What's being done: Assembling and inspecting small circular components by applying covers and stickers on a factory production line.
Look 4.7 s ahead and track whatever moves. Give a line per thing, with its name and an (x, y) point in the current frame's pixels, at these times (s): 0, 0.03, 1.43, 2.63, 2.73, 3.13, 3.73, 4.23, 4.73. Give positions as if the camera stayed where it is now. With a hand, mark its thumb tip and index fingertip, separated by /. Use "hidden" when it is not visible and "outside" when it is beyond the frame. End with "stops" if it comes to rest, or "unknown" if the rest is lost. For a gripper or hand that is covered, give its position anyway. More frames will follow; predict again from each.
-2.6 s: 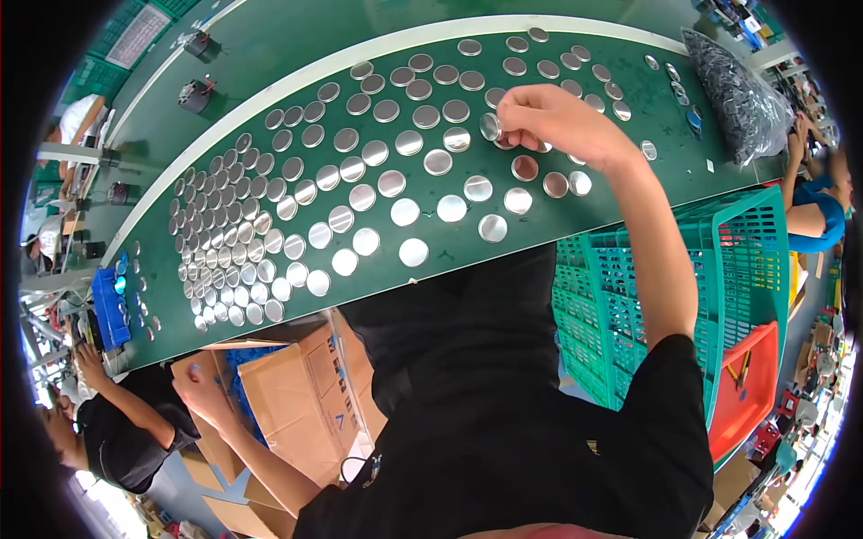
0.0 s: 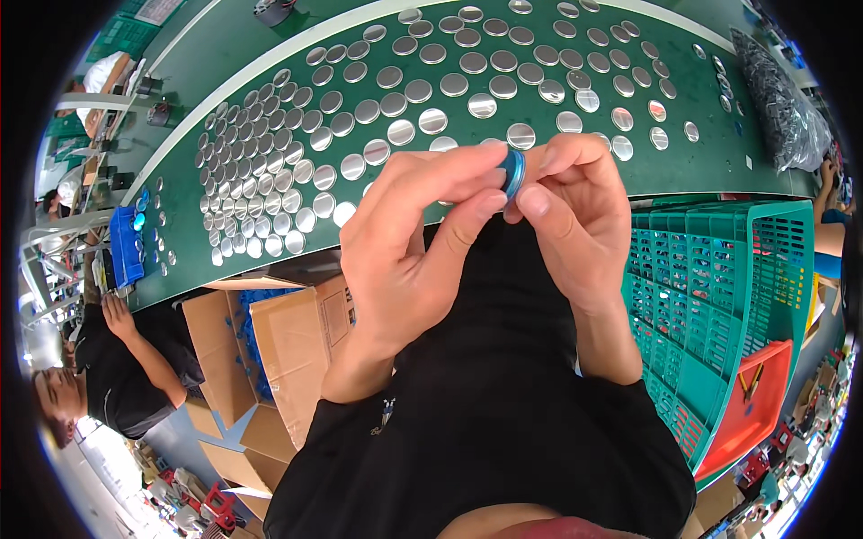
silver metal cap: (516, 175) (515, 177) (513, 180) (625, 147) (578, 140) (545, 219) (563, 189) (625, 174) (613, 150)
silver metal cap: (514, 175) (512, 177) (511, 179) (629, 146) (582, 140) (545, 221) (572, 183) outside hidden
round blue film: hidden hidden hidden hidden hidden hidden hidden (636, 174) (627, 147)
left hand: (491, 204)/(485, 156) (487, 199)/(481, 150) (488, 195)/(500, 170) (213, 349)/(209, 343) (222, 350)/(219, 346) (528, 268)/(508, 156) (563, 215)/(567, 133) (485, 6)/outside (598, 164)/(625, 112)
right hand: (524, 199)/(544, 161) (522, 201)/(544, 163) (512, 206)/(546, 176) (645, 166)/(617, 120) (612, 158)/(591, 121) (575, 229)/(599, 221) (585, 208)/(614, 196) (645, 195)/(664, 201) (644, 172)/(662, 175)

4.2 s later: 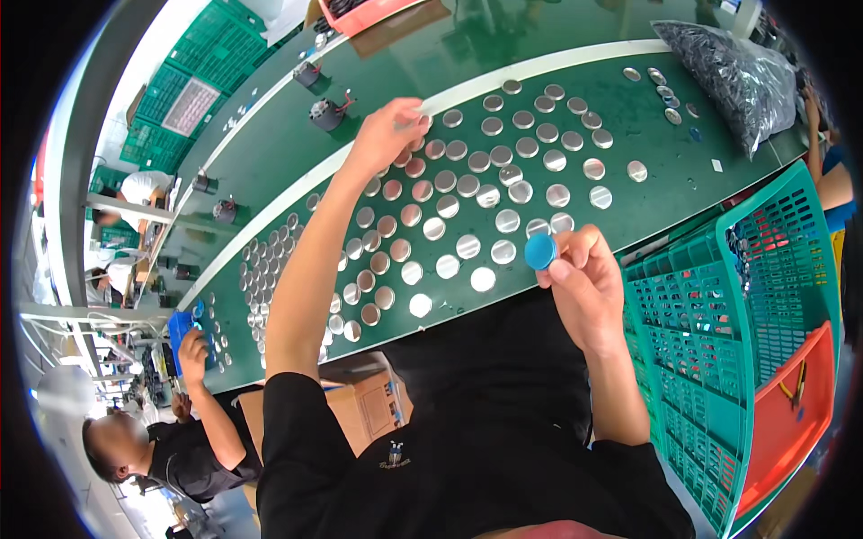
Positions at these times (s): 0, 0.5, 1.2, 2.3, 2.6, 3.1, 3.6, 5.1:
silver metal cap: (541, 252) (508, 242) (496, 268) (513, 271) (650, 142) (649, 179) hidden hidden
round blue film: (541, 252) (504, 242) (487, 272) (380, 263) hidden hidden hidden hidden
black motor with wires: (328, 115) (328, 115) (328, 115) (328, 115) (328, 115) (328, 115) (323, 100) (267, 421)
left hand: (425, 129)/(419, 104) (492, 262)/(487, 218) (472, 298)/(467, 275) (352, 261)/(337, 236) (212, 374)/(207, 366) (263, 414)/(267, 422) (267, 330)/(266, 329) (297, 402)/(266, 400)
right hand: (553, 267)/(577, 265) (524, 257)/(548, 250) (491, 299)/(522, 284) (537, 274)/(559, 264) (651, 138)/(653, 137) (665, 124)/(672, 106) (393, 72)/(381, 41) (225, 324)/(220, 315)

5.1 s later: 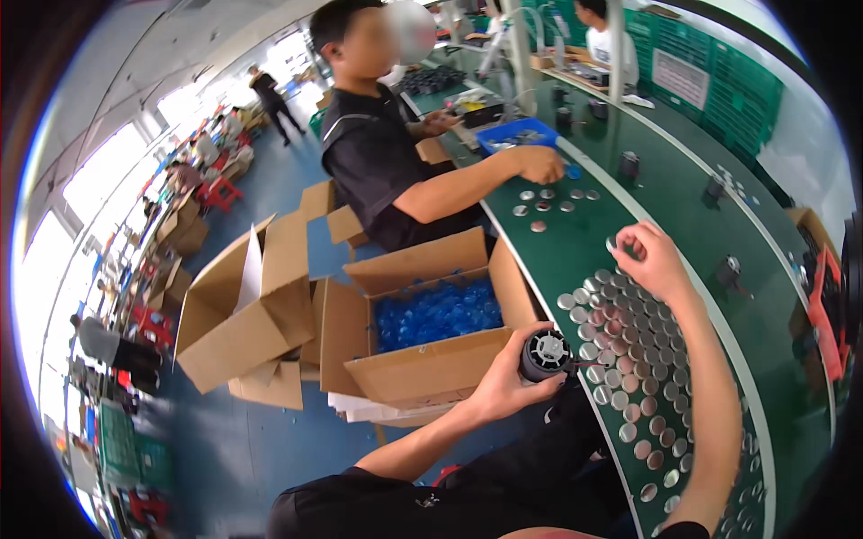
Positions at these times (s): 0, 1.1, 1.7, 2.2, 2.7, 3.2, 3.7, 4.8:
black motor with wires: (546, 354) (675, 461) (673, 457) (717, 406) (684, 303) (713, 313) stops
black motor with wires: (821, 371) (821, 371) (821, 371) (821, 371) (819, 374) (785, 382) (497, 343) (647, 426)
silver metal cap: (612, 245) (694, 472) (690, 466) (724, 407) (690, 299) (719, 308) stops
left hand: (560, 380)/(546, 325) (657, 495)/(705, 436) (657, 485)/(702, 431) (703, 434)/(740, 391) (683, 332)/(699, 292) (708, 349)/(731, 292) (521, 372)/(505, 317) (639, 457)/(675, 396)
right hand: (616, 256)/(624, 248) (683, 490)/(709, 463) (680, 487)/(713, 460) (771, 421)/(789, 411) (812, 371)/(826, 373) (775, 402)/(805, 366) (548, 248)/(557, 231) (649, 450)/(683, 428)

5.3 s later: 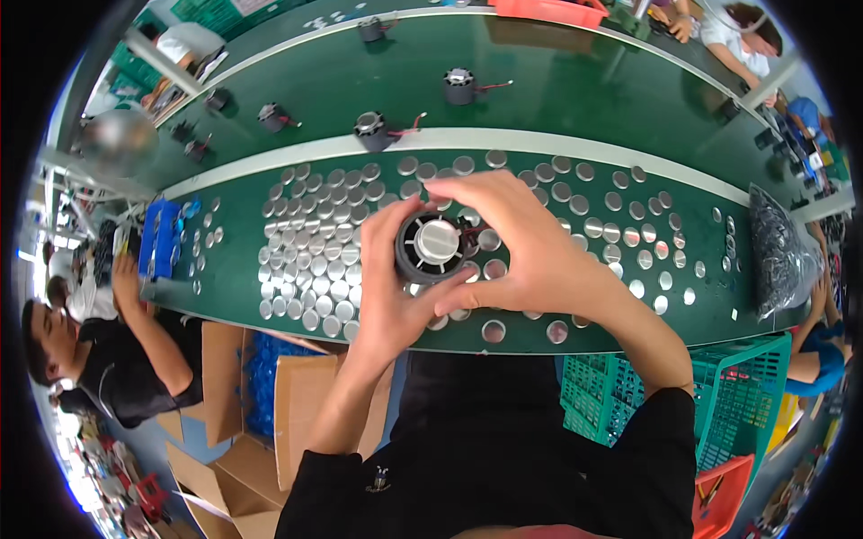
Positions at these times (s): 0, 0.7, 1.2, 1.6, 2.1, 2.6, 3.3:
black motor with wires: (371, 129) (612, 63) (512, 36) (512, 36) (512, 36) (512, 36) hidden
black motor with wires: (434, 245) (431, 51) (372, 41) (372, 41) (372, 41) (372, 41) hidden
black motor with wires: (460, 86) (460, 86) (460, 86) (312, 257) (284, 415) (324, 319) (450, 296)
silver metal cap: (368, 123) (616, 56) (524, 18) hidden hidden hidden hidden
silver metal cap: (436, 241) (449, 36) hidden hidden hidden hidden hidden
silver metal cap: hidden hidden hidden hidden hidden (291, 247) (449, 311)
left hand: (468, 281)/(421, 200) (461, 53)/(446, 13) (468, 28)/(440, 8) (329, 289)/(273, 244) (295, 412)/(262, 403) (353, 336)/(303, 295) (472, 338)/(430, 265)
right hand: (446, 300)/(443, 209) (603, 63)/(627, 65) (505, 101)/(515, 52) (304, 292)/(264, 233) (211, 285)/(212, 281) (307, 263)/(299, 224) (461, 330)/(446, 287)

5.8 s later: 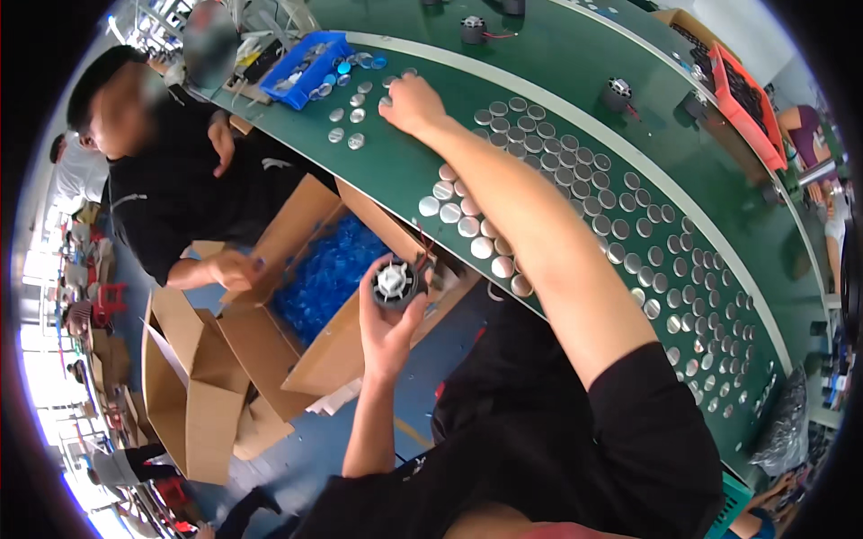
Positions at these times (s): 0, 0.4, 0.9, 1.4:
black motor with wires: (395, 283) (549, 273) (625, 311) (709, 156)
silver metal cap: (386, 102) (597, 285) (644, 316) (693, 153)
left hand: (424, 306)/(392, 265) (563, 313)/(552, 232) (619, 345)/(649, 278) (702, 196)/(704, 152)
right hand: (384, 107)/(394, 95) (612, 302)/(610, 258) (642, 339)/(673, 303) (723, 275)/(747, 252)

